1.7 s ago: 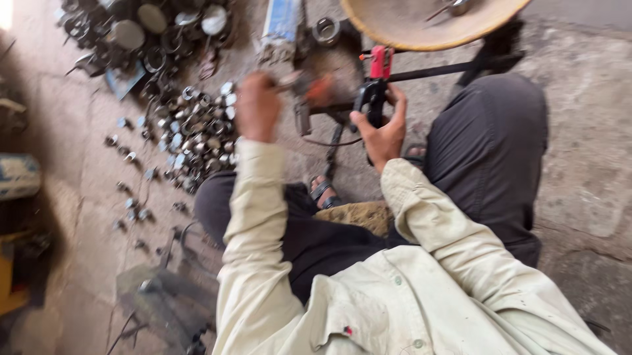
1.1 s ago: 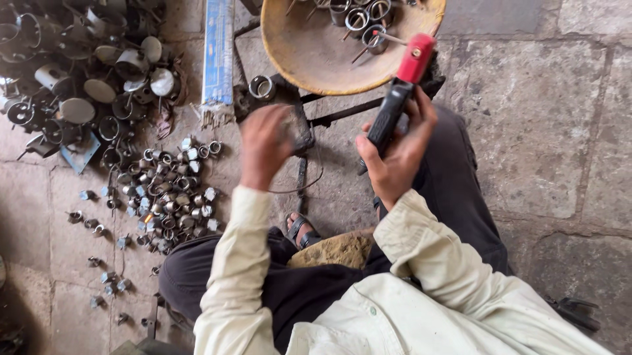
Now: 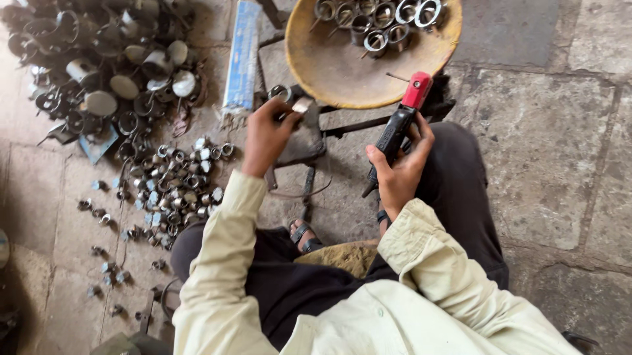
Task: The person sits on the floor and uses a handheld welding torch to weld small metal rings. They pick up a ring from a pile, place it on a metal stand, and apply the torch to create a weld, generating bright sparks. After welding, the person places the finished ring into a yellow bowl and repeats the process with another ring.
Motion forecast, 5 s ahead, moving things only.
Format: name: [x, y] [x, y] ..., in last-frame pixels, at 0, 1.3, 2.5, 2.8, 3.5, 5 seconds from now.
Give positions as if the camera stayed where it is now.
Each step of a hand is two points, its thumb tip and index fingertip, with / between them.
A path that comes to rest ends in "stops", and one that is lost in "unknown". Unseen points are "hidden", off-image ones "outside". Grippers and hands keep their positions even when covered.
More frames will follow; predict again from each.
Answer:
red and black electrode holder: [401, 123] [314, 152] [305, 149] stops
small metal ring with plate: [301, 106] [283, 133] stops
left hand: [297, 114]/[293, 111] [260, 142]/[260, 139] [267, 145]/[270, 142] stops
right hand: [370, 148]/[416, 115] [300, 183]/[326, 149] [293, 184]/[312, 145] stops

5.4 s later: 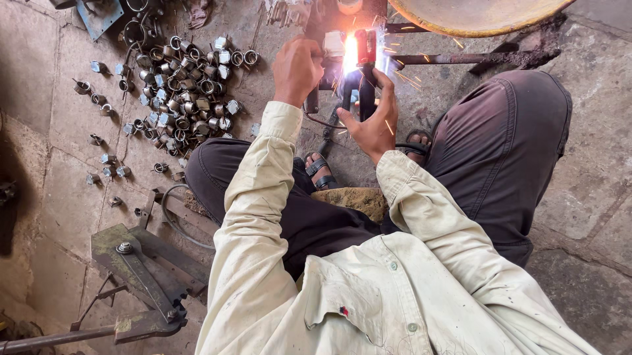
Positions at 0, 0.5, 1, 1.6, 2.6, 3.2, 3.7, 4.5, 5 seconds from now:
red and black electrode holder: [365, 69] [370, 66] [365, 68] [365, 69] [379, 68] [386, 92] [393, 96] [571, 7] outside
small metal ring with plate: [334, 44] [333, 44] [334, 45] [335, 43] [343, 35] [238, 85] [158, 123] stops
left hand: [318, 56]/[319, 56] [313, 58]/[316, 53] [313, 59]/[316, 53] [317, 59]/[318, 57] [310, 53]/[313, 47] [249, 132]/[243, 115] outside [471, 213]/[515, 184] outside
right hand: [339, 110]/[375, 70] [342, 109]/[380, 67] [341, 111]/[378, 70] [338, 111]/[375, 69] [352, 104]/[390, 66] [361, 117]/[399, 84] [366, 123]/[407, 88] outside outside

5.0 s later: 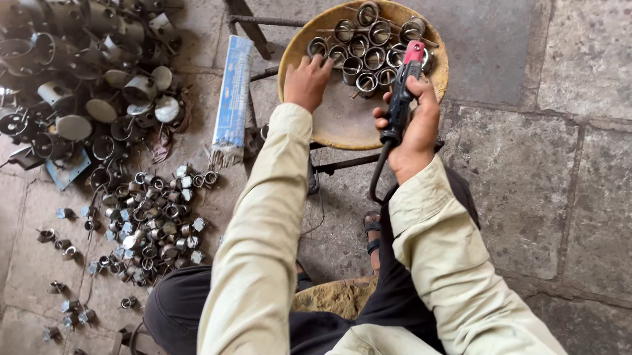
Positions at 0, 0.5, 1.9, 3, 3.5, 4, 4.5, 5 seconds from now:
red and black electrode holder: [402, 94] [390, 84] [303, 185] [304, 178] [295, 178] [290, 176] stops
small metal ring with plate: [317, 47] [319, 58] [271, 163] [273, 161] stops
left hand: [314, 81]/[328, 59] [322, 65]/[323, 57] [253, 173]/[253, 167] [246, 169]/[245, 164] [256, 174]/[256, 170] stops
right hand: [417, 78]/[401, 83] [400, 74]/[390, 78] [290, 211]/[307, 184] [287, 206]/[310, 179] [279, 210]/[304, 175] [277, 209]/[298, 172] stops

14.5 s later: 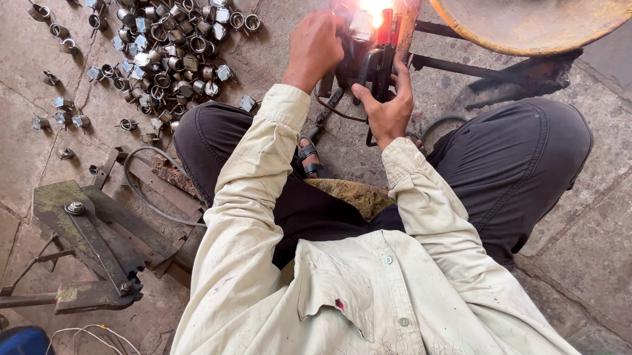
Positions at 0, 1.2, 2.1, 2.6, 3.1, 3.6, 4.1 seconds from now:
red and black electrode holder: [383, 55] [399, 60] [397, 64] [407, 67] [411, 71] [415, 64] [414, 58]
small metal ring with plate: [360, 25] [360, 22] [359, 28] [169, 9] hidden hidden hidden
left hand: [335, 36]/[338, 33] [338, 35]/[338, 31] [336, 39]/[337, 32] [192, 25]/outside outside outside [277, 102]/[261, 103]
right hand: [357, 87]/[391, 53] [395, 79]/[403, 54] [397, 78]/[403, 59] [406, 79]/[410, 61] [383, 84]/[404, 66] [389, 82]/[406, 64] [393, 79]/[404, 59]

